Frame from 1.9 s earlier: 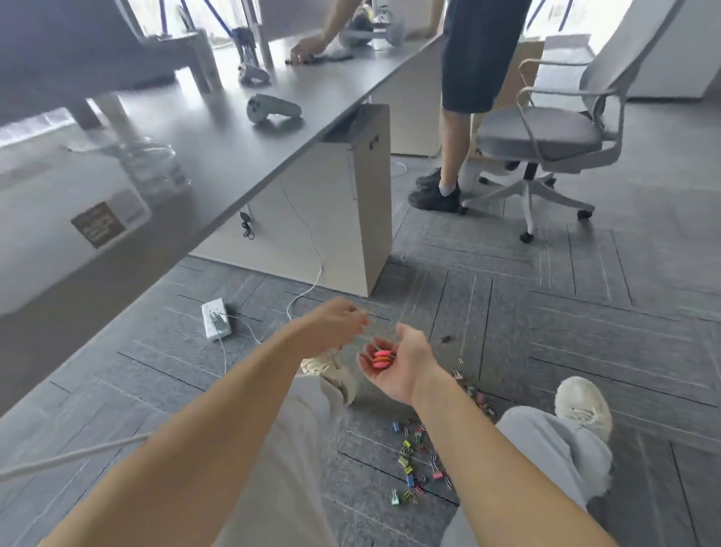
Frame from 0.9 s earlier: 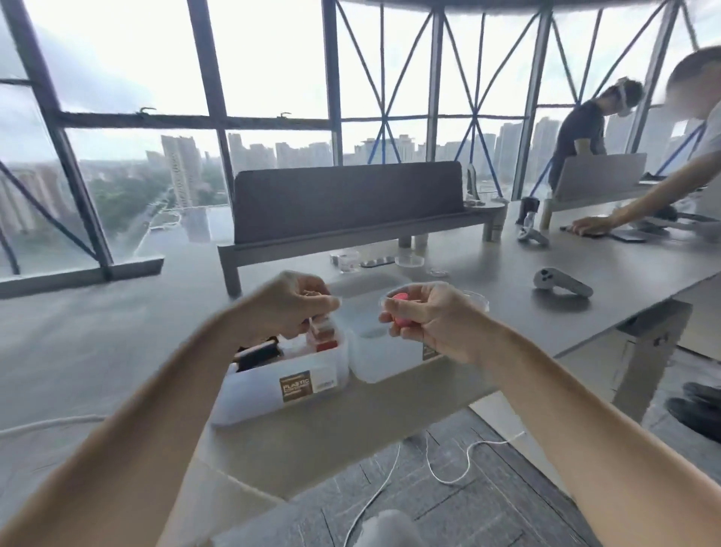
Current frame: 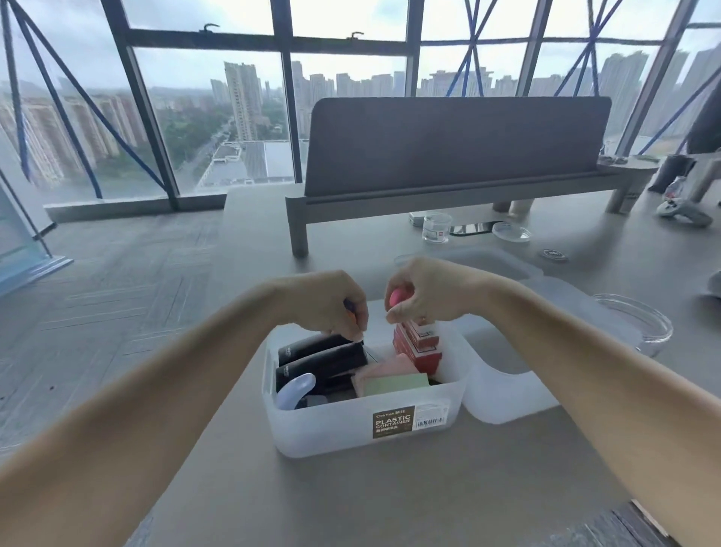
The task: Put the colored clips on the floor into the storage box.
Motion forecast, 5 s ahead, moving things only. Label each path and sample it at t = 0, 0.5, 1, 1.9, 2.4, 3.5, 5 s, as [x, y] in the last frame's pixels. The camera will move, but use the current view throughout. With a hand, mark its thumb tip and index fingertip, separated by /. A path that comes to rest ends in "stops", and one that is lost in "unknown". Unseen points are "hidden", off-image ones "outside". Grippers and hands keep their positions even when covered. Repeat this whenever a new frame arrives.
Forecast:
red round magnets: [398, 297] [383, 347] [383, 347] hidden hidden hidden hidden
blue and orange round magnets: [349, 306] [360, 330] [371, 355] hidden hidden hidden hidden
left hand: [358, 336]/[360, 333] [390, 332]/[388, 286] [379, 341]/[386, 286] outside outside outside outside
right hand: [385, 317]/[390, 312] [386, 325]/[391, 306] [403, 322]/[401, 310] outside outside outside outside

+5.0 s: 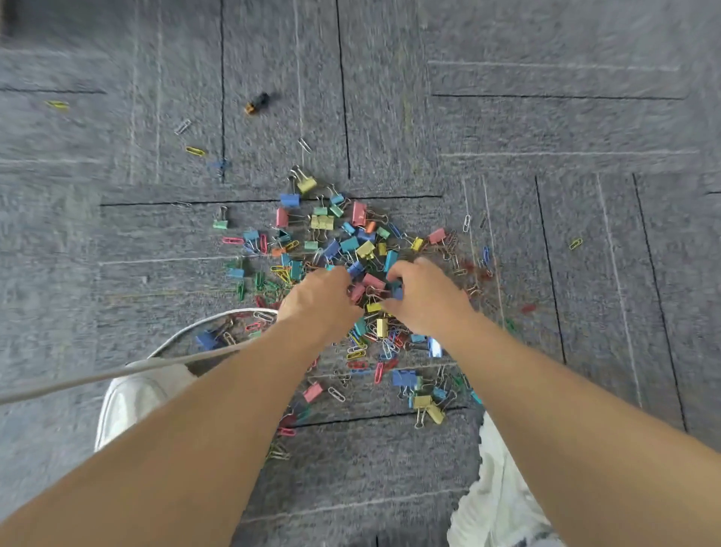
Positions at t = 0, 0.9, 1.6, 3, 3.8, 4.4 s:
handful of blue, teal and yellow binder clips: [411, 291] [409, 272] [398, 259] hidden [399, 250] [413, 252]
left hand: [361, 304]/[344, 284] [352, 285]/[341, 279] [328, 244]/[332, 239] unknown
right hand: [379, 302]/[389, 281] [370, 276]/[379, 274] [377, 263]/[386, 273] unknown

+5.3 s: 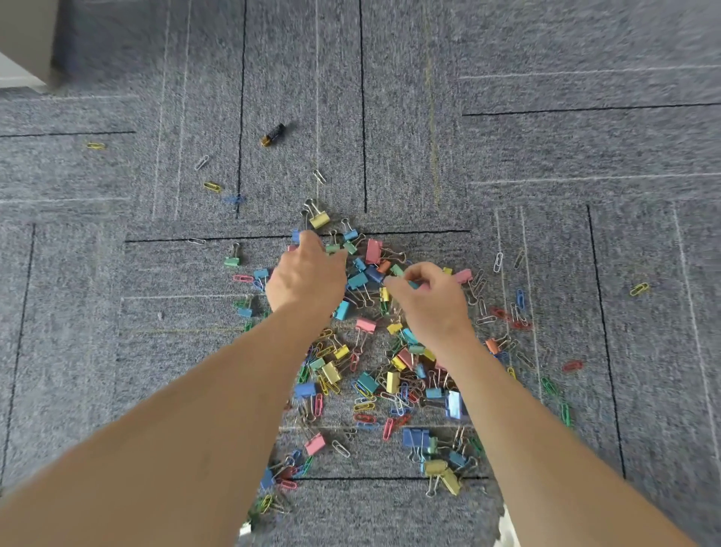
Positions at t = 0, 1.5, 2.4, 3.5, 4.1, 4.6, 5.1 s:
handful of blue, teal and yellow binder clips: [415, 283] [463, 317] [464, 280] [467, 286] [458, 322] [465, 329] [456, 325]
left hand: [343, 245]/[317, 249] [391, 227]/[372, 228] [390, 265]/[368, 264] [345, 265]/[361, 254] [378, 301]/[352, 292] [390, 308]/[402, 294] [402, 336]/[381, 321]
right hand: [388, 282]/[398, 288] [461, 296]/[468, 275] [456, 276]/[467, 272] [454, 290]/[459, 278] [439, 294]/[438, 283] [444, 297]/[446, 293] [437, 309]/[426, 285]

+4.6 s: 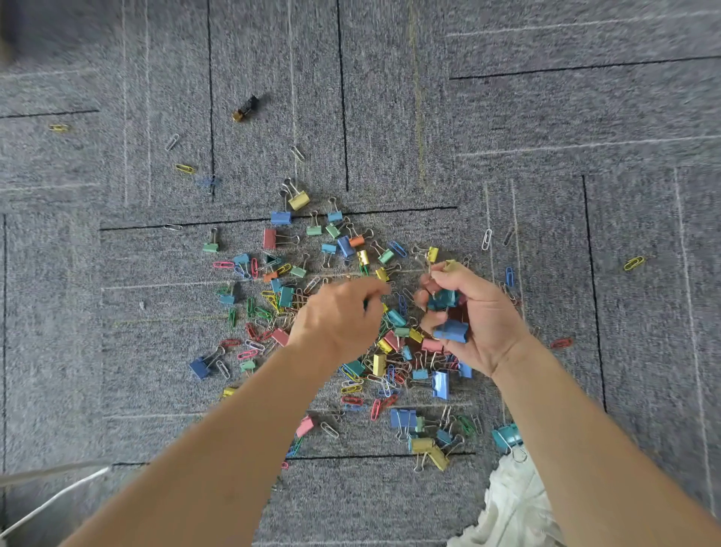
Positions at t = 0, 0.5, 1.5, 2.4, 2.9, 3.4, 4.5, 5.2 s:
handful of blue, teal and yellow binder clips: [448, 312] [441, 308] [409, 309] hidden hidden hidden hidden hidden
left hand: [374, 292]/[387, 276] [387, 319]/[366, 304] [341, 281]/[342, 300] unknown
right hand: [427, 280]/[429, 275] [421, 291]/[410, 267] [383, 328]/[400, 315] unknown

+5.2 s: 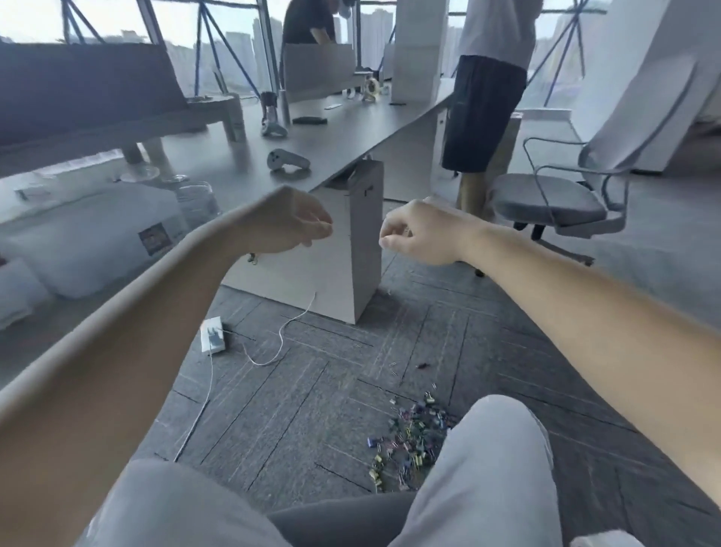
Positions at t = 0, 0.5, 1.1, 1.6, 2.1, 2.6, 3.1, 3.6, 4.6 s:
handful of blue, yellow and pink binder clips: hidden hidden hidden hidden [446, 499] hidden hidden hidden [459, 454]
left hand: [332, 230]/[332, 230] [469, 302]/[466, 309] [486, 380]/[483, 384] [437, 429]/[435, 435] [413, 479]/[415, 464] [417, 463]/[419, 455] [418, 438]/[413, 440] [408, 426]/[411, 422] [410, 430]/[414, 430]
right hand: [380, 238]/[380, 246] [483, 322]/[480, 328] [515, 389]/[511, 396] [463, 457]/[464, 464] [440, 498]/[447, 497] [454, 475]/[452, 481] [444, 483]/[455, 482] [447, 448]/[445, 450] [447, 455]/[448, 455]

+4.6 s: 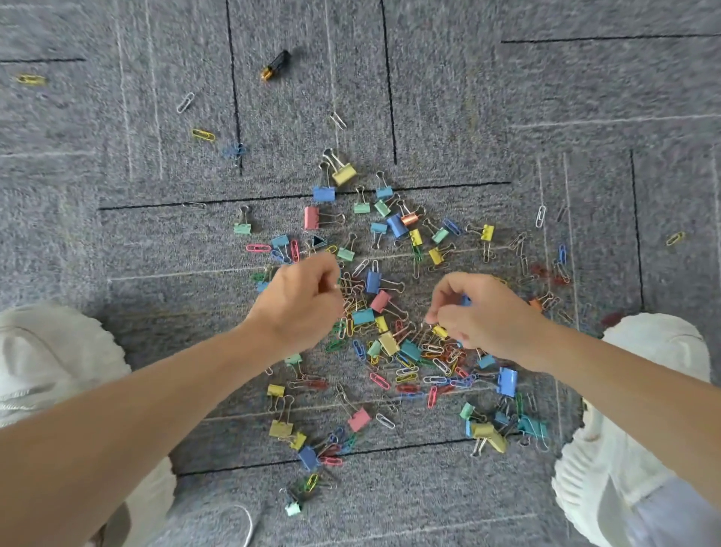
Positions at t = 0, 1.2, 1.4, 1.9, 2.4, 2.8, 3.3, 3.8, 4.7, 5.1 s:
handful of teal and blue binder clips: hidden [292, 270] [289, 253] [269, 261] [308, 246] [299, 242] [291, 219] [310, 217] [325, 220] [343, 231]
handful of blue, yellow and pink binder clips: [464, 302] [399, 292] [411, 273] [414, 286] [391, 291] [382, 301] [440, 225] [426, 223] [464, 221] [460, 211]
small orange binder clip: [410, 219] [410, 219] [410, 219] [410, 219] [410, 219] [410, 219] [410, 219] [411, 219] [446, 176] [411, 154]
left hand: [320, 297]/[331, 297] [307, 271]/[299, 280] [309, 261]/[310, 259] [298, 239]/[300, 248] [329, 255]/[326, 227] [325, 252]/[308, 236] [312, 216]/[309, 237] [319, 217]/[311, 207] [338, 223]/[339, 239] [358, 244]/[326, 228]
right hand: [435, 316]/[438, 316] [385, 299]/[396, 295] [391, 284]/[402, 280] [385, 262]/[404, 273] [361, 299]/[371, 297] [360, 308]/[387, 309] [422, 229]/[397, 235] [409, 221]/[412, 208] [436, 198]/[457, 190] [423, 219]/[432, 206]

